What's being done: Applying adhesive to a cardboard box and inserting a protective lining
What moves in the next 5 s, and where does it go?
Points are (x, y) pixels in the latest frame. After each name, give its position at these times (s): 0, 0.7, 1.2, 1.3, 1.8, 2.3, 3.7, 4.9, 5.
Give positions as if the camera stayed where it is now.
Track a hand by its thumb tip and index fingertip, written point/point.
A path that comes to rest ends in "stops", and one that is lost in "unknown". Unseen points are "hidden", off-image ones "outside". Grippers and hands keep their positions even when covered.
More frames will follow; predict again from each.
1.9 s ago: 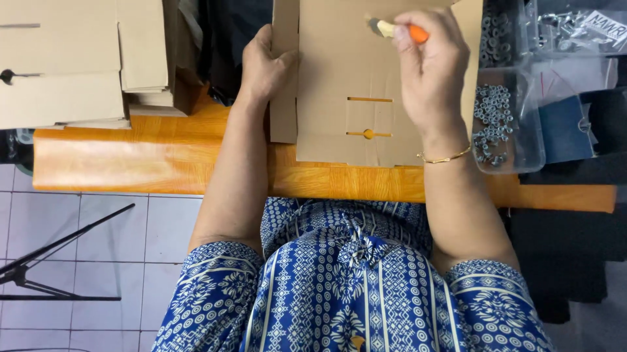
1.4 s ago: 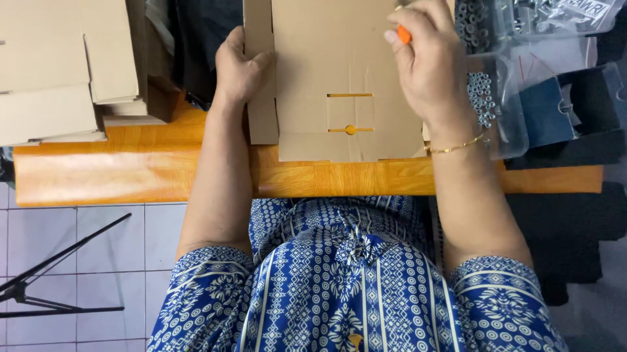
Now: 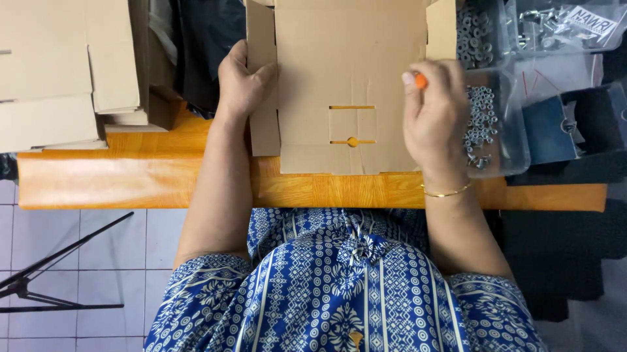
brush with orange-tipped handle: (420, 78) (318, 96) (278, 109) (285, 118) (301, 159) (308, 158) (382, 160) (414, 62) (408, 55)
left hand: (267, 67)/(264, 59) (268, 67)/(259, 65) (253, 48)/(251, 70) (255, 46)/(252, 69) (257, 48)/(251, 67) (261, 53)/(251, 69) (263, 54)/(258, 63) (264, 53)/(258, 64) (264, 55)/(251, 66)
right hand: (410, 71)/(414, 68) (308, 107)/(306, 94) (267, 117)/(269, 110) (279, 119)/(273, 117) (296, 168)/(290, 160) (303, 173)/(298, 156) (363, 168)/(371, 163) (410, 66)/(411, 54) (396, 59)/(402, 46)

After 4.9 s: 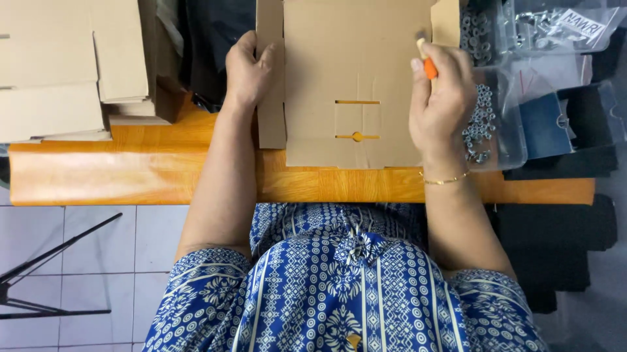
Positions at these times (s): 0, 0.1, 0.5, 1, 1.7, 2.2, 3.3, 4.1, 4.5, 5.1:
brush with orange-tipped handle: (425, 54) (417, 48) (409, 15) outside (286, 96) (305, 40) (436, 56) (436, 49) (447, 85) (437, 172)
left hand: (271, 46)/(264, 57) (271, 47)/(257, 58) (271, 48)/(266, 59) (269, 49)/(261, 61) (269, 50)/(259, 61) (228, 17)/(285, 40) (334, 82)/(319, 36) (378, 146)/(360, 98) (375, 144)/(358, 97) (370, 144)/(357, 100)
right hand: (421, 59)/(423, 46) (405, 53)/(411, 40) (398, 19)/(406, 0) outside (280, 118)/(278, 102) (309, 55)/(306, 33) (424, 70)/(428, 54) (428, 73)/(423, 57) (439, 101)/(436, 86) (426, 174)/(419, 173)

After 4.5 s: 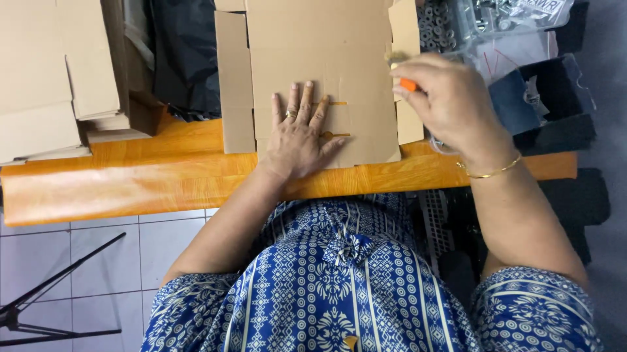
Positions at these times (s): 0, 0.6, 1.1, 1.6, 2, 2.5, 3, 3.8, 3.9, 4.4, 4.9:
brush with orange-tipped handle: (401, 73) (398, 157) (343, 147) (327, 120) (316, 114) (329, 19) (250, 11) (363, 35) (368, 89) (317, 165) (314, 164)
left hand: (346, 138)/(328, 95) (343, 139)/(327, 97) (288, 96)/(291, 75) (248, 92)/(278, 75) (255, 86)/(285, 71) (280, 94)/(276, 73) (318, 123)/(304, 86) (321, 120)/(309, 96) (321, 116)/(308, 95) (271, 90)/(283, 82) (251, 94)/(278, 77)
right hand: (396, 89)/(391, 75) (388, 160)/(383, 160) (348, 144)/(338, 134) (329, 128)/(325, 113) (315, 116)/(311, 104) (329, 27)/(321, 5) (251, 17)/outside (363, 41)/(364, 35) (363, 99)/(367, 90) (328, 175)/(320, 160) (327, 169)/(320, 158)

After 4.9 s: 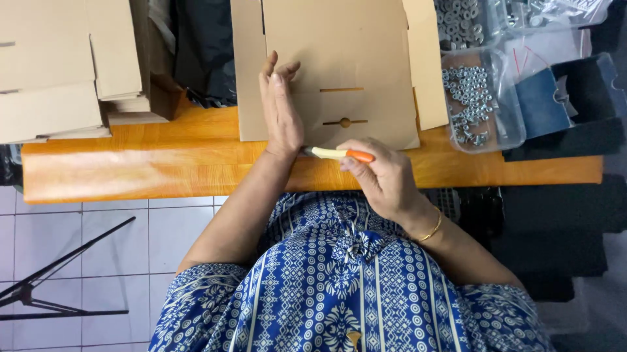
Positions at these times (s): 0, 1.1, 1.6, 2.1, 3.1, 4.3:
brush with orange-tipped handle: (335, 154) (268, 3) (326, 93) (392, 117) (335, 135) (397, 57)
left hand: (273, 80)/(299, 64) (330, 99)/(325, 84) (296, 76)/(299, 60) (294, 76)/(307, 68) (263, 69)/(299, 70) (266, 70)/(301, 71)
right hand: (349, 160)/(342, 148) (277, 4)/outside (322, 100)/(322, 91) (387, 122)/(388, 112) (345, 141)/(339, 128) (388, 69)/(393, 52)

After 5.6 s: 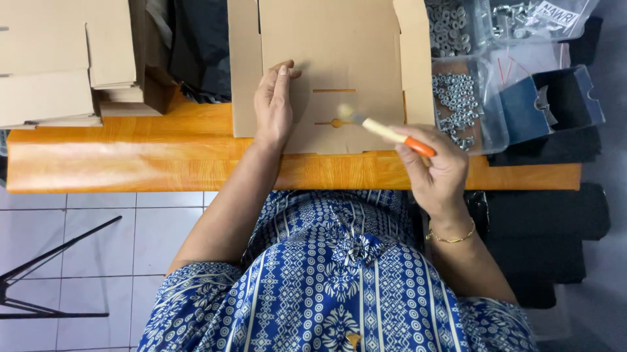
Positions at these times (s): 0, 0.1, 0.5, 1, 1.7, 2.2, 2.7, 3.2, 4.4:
brush with orange-tipped handle: (385, 131) (405, 113) (401, 94) (398, 51) (366, 25) (359, 29) (362, 31) (392, 22) (333, 61)
right hand: (399, 144)/(397, 129) (408, 126)/(408, 113) (402, 109)/(402, 96) (388, 64)/(393, 49) (363, 43)/(365, 24) (351, 51)/(358, 30) (355, 51)/(358, 27) (386, 30)/(393, 15) (331, 74)/(330, 59)

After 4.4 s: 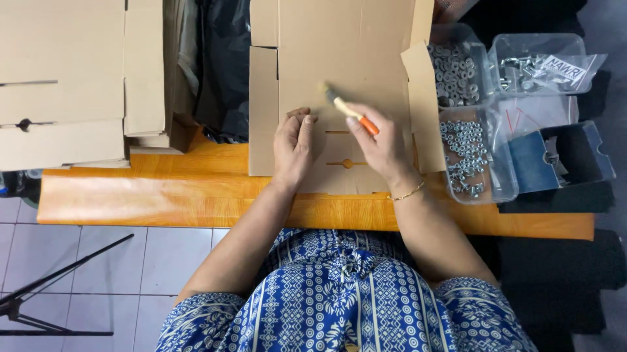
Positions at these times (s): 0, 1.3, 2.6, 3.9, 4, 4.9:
brush with orange-tipped handle: (349, 110) (423, 128) (394, 158) (385, 63) (400, 48) (354, 74)
left hand: (309, 118)/(315, 120) (299, 117)/(315, 113) (295, 118)/(317, 120) (295, 117)/(306, 106) (301, 119)/(312, 112) (328, 135)/(323, 125)
right hand: (347, 122)/(346, 108) (415, 142)/(423, 128) (389, 178)/(391, 165) (379, 65)/(382, 57) (390, 51)/(403, 29) (360, 81)/(355, 70)

